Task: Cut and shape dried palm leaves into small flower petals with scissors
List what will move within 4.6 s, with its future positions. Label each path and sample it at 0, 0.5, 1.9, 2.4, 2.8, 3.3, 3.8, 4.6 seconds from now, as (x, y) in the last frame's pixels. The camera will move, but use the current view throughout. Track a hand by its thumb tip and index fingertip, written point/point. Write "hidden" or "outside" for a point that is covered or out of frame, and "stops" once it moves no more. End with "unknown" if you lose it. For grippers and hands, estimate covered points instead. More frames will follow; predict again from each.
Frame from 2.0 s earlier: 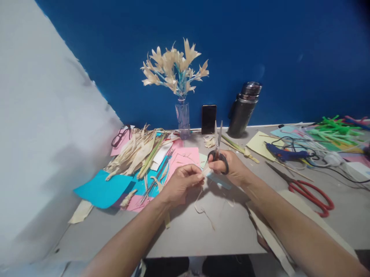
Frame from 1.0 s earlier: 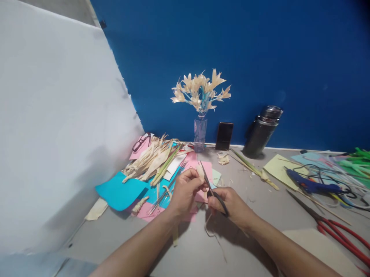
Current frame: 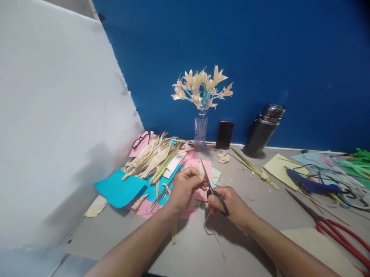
black-handled scissors: (210, 187) (209, 187) (235, 173) (214, 192) (213, 196) (213, 198) (213, 195) (212, 195)
small dried leaf petal: (201, 172) (201, 170) (215, 189) (198, 178) (197, 179) (196, 180) (197, 176) (198, 175)
left hand: (205, 178)/(200, 180) (205, 178)/(200, 180) (213, 190)/(209, 191) (195, 172)/(191, 174) (195, 173)/(191, 175) (195, 175)/(191, 176) (196, 170)/(191, 173) (196, 169)/(191, 172)
right hand: (207, 197)/(213, 211) (205, 199)/(212, 214) (217, 188)/(220, 185) (213, 205)/(216, 214) (212, 212)/(220, 220) (211, 216)/(221, 222) (211, 212)/(221, 219) (210, 208)/(223, 219)

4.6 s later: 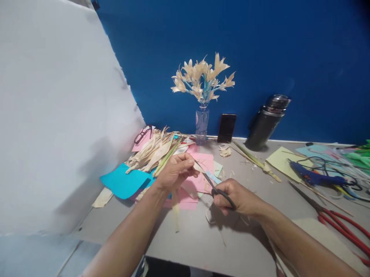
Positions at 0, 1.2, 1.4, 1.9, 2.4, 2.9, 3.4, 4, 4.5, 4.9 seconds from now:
black-handled scissors: (213, 186) (232, 167) (229, 168) (233, 168) (243, 159) (242, 161) (215, 176) (213, 182) (213, 183) (220, 173)
small dried leaf petal: (198, 167) (218, 177) (217, 178) (217, 181) (215, 178) (218, 181) (205, 168) (203, 168) (203, 169) (205, 170)
left hand: (196, 161)/(192, 165) (218, 178)/(212, 179) (215, 179)/(210, 180) (216, 180)/(212, 181) (213, 179)/(210, 181) (218, 181)/(214, 178) (210, 172)/(203, 174) (206, 174)/(202, 175) stops
right hand: (210, 199)/(223, 209) (218, 182)/(221, 176) (216, 186)/(219, 178) (218, 182)/(221, 175) (229, 174)/(228, 173) (225, 171)/(227, 171) (211, 186)/(213, 195) (209, 193)/(218, 206) (209, 193)/(221, 206) (215, 182)/(220, 195)

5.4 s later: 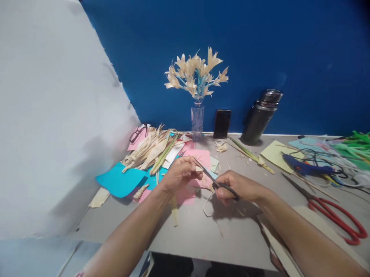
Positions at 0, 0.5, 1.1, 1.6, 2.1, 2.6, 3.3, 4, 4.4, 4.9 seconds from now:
black-handled scissors: (214, 181) (213, 182) (214, 182) (224, 159) (238, 153) (244, 151) (219, 169) (219, 172) (218, 170) (226, 161)
small dried leaf petal: (198, 168) (198, 169) (198, 168) (205, 165) (222, 161) (226, 159) (209, 149) (208, 153) (207, 154) (211, 161)
left hand: (197, 170)/(194, 170) (197, 171)/(197, 169) (196, 171)/(195, 170) (204, 167)/(201, 169) (210, 162)/(208, 167) (232, 159)/(222, 163) (214, 155)/(208, 160) (211, 157)/(207, 160) (209, 158)/(206, 160) (213, 159)/(209, 163)
right hand: (214, 194)/(225, 204) (214, 198)/(226, 203) (213, 197)/(225, 204) (214, 176)/(217, 176) (222, 167)/(224, 163) (226, 159)/(229, 159) (217, 183)/(222, 190) (216, 185)/(225, 192) (217, 185)/(226, 192) (217, 175)/(219, 175)

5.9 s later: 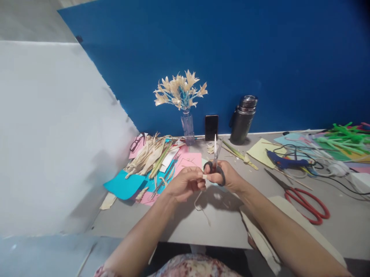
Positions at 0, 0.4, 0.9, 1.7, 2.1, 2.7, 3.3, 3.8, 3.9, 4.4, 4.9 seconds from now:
black-handled scissors: (215, 162) (216, 161) (216, 159) (218, 154) (234, 143) (209, 158) (212, 153) (213, 156) (214, 156) (212, 158) (217, 153)
small dried leaf petal: (204, 176) (203, 173) (205, 171) (207, 159) (211, 146) hidden hidden hidden hidden hidden hidden
pale dried leaf strip: hidden hidden hidden hidden hidden hidden hidden (185, 171) (191, 171) (198, 173) (197, 171)
left hand: (204, 175)/(199, 178) (201, 170)/(199, 173) (204, 169)/(202, 172) (210, 161)/(204, 164) (214, 144)/(209, 141) (220, 172)/(223, 160) (188, 176)/(193, 164) (186, 176)/(184, 178) (192, 175)/(190, 176) (198, 177)/(196, 175) (198, 175)/(194, 174)
right hand: (204, 179)/(207, 173) (204, 177)/(207, 172) (205, 174)/(208, 169) (207, 163)/(212, 160) (228, 143)/(226, 151) (213, 173)/(215, 173) (213, 166)/(212, 167) (209, 167)/(208, 166) (210, 167)/(208, 163) (204, 171)/(206, 167) (207, 164)/(210, 162)

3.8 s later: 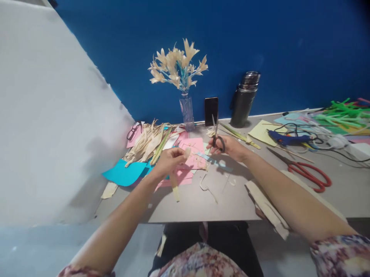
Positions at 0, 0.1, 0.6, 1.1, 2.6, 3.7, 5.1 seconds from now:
black-handled scissors: (216, 135) (217, 134) (216, 136) (220, 131) (207, 146) (208, 153) (211, 141)
pale dried leaf strip: (188, 152) (194, 151) (202, 152) (201, 151) (196, 152) (191, 147) (196, 149)
left hand: (188, 157)/(187, 160) (196, 156)/(193, 157) (202, 155)/(200, 155) (201, 155)/(198, 155) (196, 149)/(194, 153) (181, 138)/(190, 147) (201, 152)/(199, 154)
right hand: (212, 146)/(211, 146) (213, 145)/(210, 143) (208, 149)/(209, 146) (210, 143)/(212, 142) (200, 158)/(203, 156) (208, 161)/(212, 165) (202, 152)/(205, 149)

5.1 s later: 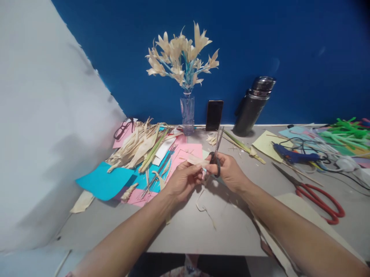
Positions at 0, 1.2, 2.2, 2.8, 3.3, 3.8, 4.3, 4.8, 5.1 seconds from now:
black-handled scissors: (216, 155) (221, 150) (217, 152) (218, 155) (221, 153) (220, 152) (203, 172) stops
pale dried leaf strip: (197, 162) (202, 163) (203, 167) (203, 169) (202, 167) (201, 164) (180, 154) stops
left hand: (203, 167)/(199, 168) (196, 159)/(196, 165) (205, 167)/(201, 170) (205, 170)/(200, 174) (201, 167)/(200, 169) (200, 165)/(200, 166) (187, 155)/(184, 159) (188, 157)/(186, 159) (187, 156)/(188, 156)
right hand: (204, 168)/(208, 162) (210, 162)/(211, 160) (208, 168)/(208, 161) (209, 174)/(209, 166) (209, 168)/(210, 161) (208, 166)/(211, 162) (202, 183)/(204, 190) (202, 184)/(208, 193) (203, 184)/(216, 192)

